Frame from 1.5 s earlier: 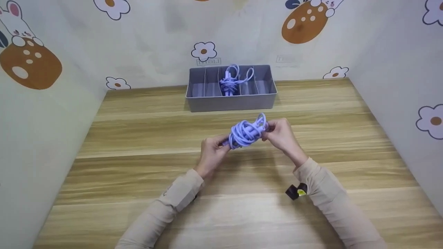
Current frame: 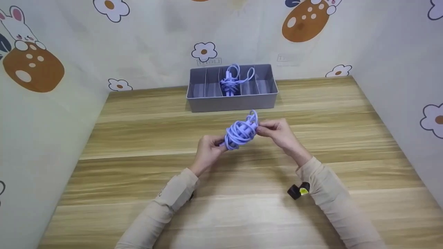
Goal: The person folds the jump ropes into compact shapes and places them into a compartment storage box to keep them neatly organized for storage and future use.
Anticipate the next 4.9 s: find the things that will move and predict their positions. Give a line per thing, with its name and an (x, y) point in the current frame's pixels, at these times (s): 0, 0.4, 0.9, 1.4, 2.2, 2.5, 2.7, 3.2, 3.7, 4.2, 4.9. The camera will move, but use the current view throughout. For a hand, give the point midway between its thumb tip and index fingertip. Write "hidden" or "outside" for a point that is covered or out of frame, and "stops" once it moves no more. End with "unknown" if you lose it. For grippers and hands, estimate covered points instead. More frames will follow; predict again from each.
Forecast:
bundled light blue jump rope: (240, 133) (242, 135) (244, 139) (244, 144) (245, 138) (243, 139) (241, 137) (235, 128) (227, 123) (227, 121) (239, 92)
left hand: (228, 143) (230, 146) (229, 149) (228, 153) (232, 148) (231, 149) (230, 147) (227, 144) (223, 139) (225, 136) (239, 110)
right hand: (252, 130) (254, 129) (259, 132) (255, 133) (251, 123) (249, 124) (247, 124) (246, 122) (237, 134) (236, 137) (242, 112)

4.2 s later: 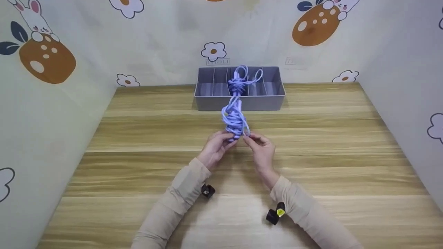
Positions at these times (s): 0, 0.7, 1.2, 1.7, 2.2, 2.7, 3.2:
bundled light blue jump rope: (235, 120) (247, 92) (258, 77) (255, 75) (258, 75) (257, 77) (256, 79)
left hand: (232, 135) (247, 110) (254, 91) (251, 88) (255, 84) (254, 88) (253, 89)
right hand: (243, 137) (250, 112) (260, 90) (259, 88) (262, 87) (260, 90) (258, 89)

